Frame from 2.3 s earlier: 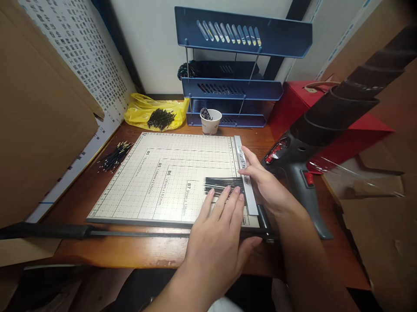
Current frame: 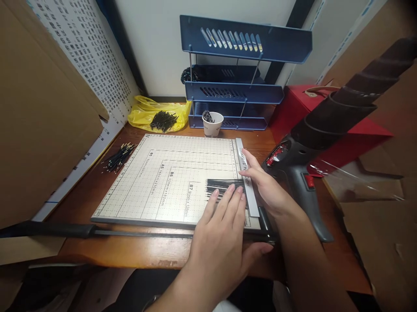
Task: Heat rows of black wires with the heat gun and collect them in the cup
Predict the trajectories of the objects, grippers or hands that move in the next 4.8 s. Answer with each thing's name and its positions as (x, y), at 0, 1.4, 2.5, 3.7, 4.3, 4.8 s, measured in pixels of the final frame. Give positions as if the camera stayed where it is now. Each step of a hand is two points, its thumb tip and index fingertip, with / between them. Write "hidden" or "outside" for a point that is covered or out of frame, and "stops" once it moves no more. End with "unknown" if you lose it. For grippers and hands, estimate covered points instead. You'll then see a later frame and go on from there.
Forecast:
left hand: (271, 242)/(246, 196) (260, 231)/(242, 192) (249, 232)/(238, 191) (243, 223)/(232, 184) (240, 208)/(233, 174) (247, 203)/(241, 174)

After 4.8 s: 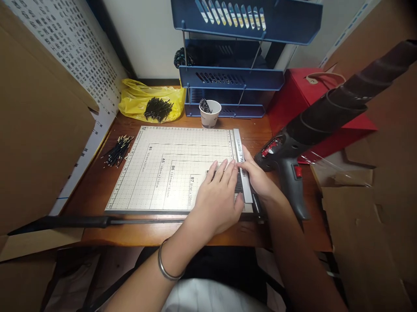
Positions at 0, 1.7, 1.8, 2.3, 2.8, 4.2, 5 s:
left hand: (243, 192)/(238, 166) (244, 213)/(243, 189) (244, 213)/(242, 191) (238, 201)/(235, 175) (240, 197)/(234, 172) (241, 199)/(238, 170) (238, 198)/(235, 169)

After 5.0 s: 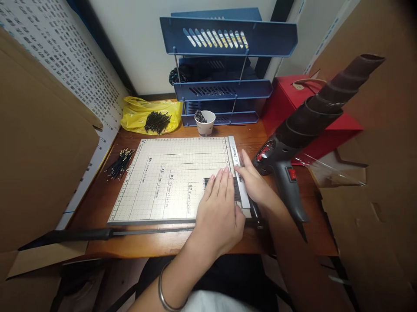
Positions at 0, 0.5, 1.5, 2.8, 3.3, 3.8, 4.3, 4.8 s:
row of black wires: (222, 187) (225, 188) (225, 180) (221, 180) stops
left hand: (235, 204)/(231, 175) (232, 201)/(229, 176) (230, 189)/(227, 167) (242, 218)/(233, 192) (244, 213)/(234, 189) (238, 212)/(229, 185) stops
right hand: (236, 165)/(240, 148) (239, 201)/(248, 170) (236, 191)/(240, 165) (236, 180)/(239, 157) (241, 180)/(244, 161) (238, 182)/(241, 161) (239, 183)/(240, 162) (238, 191)/(239, 163)

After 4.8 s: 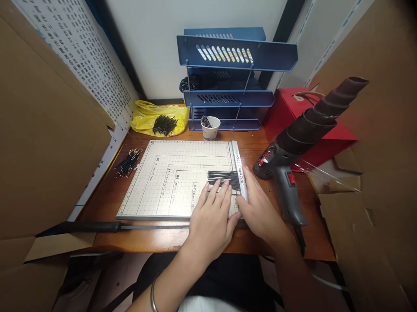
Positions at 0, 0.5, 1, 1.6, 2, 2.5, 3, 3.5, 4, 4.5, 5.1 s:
left hand: (240, 211)/(232, 186) (240, 212)/(233, 187) (237, 210)/(233, 187) (229, 197)/(225, 175) (226, 189)/(224, 168) stops
right hand: (240, 193)/(242, 167) (237, 187)/(242, 166) (239, 186)/(241, 166) (237, 183)/(240, 167) (236, 183)/(238, 167) (235, 173)/(242, 163) (234, 167)/(236, 164) (236, 167)/(236, 163) (236, 169)/(237, 167) (238, 170)/(236, 162) (236, 177)/(237, 169)

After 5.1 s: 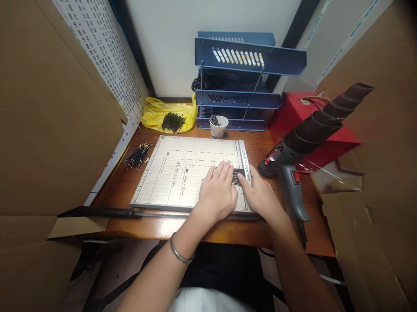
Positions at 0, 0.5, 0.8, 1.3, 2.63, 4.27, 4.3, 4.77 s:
dark gray heat gun: (295, 146) (295, 146) (295, 146) (295, 146) (304, 142) (355, 134) (355, 133) (341, 130)
left hand: (234, 184)/(232, 166) (234, 184)/(232, 166) (234, 184)/(232, 165) (234, 184)/(232, 165) (337, 143)/(305, 128) (214, 179)/(213, 165) (213, 179)/(212, 165) (208, 177)/(209, 165)
right hand: (242, 173)/(243, 166) (246, 179)/(247, 170) (249, 177)/(252, 169) (254, 176)/(252, 168) (340, 147)/(296, 130) (328, 141)/(326, 119) (329, 140)/(327, 119) (318, 137)/(319, 121)

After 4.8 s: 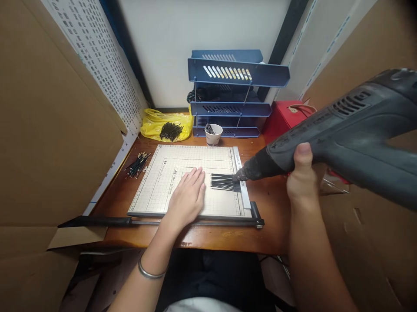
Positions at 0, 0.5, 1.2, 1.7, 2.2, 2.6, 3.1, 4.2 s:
dark gray heat gun: (321, 136) (323, 136) (327, 136) (326, 139) (333, 143) (333, 141) (334, 145) (329, 131)
left hand: (204, 183)/(205, 171) (204, 184)/(205, 171) (204, 185)/(205, 171) (206, 185)/(207, 173) (218, 188)/(211, 165) (216, 186)/(212, 166) (216, 187)/(212, 167) (205, 189)/(208, 170)

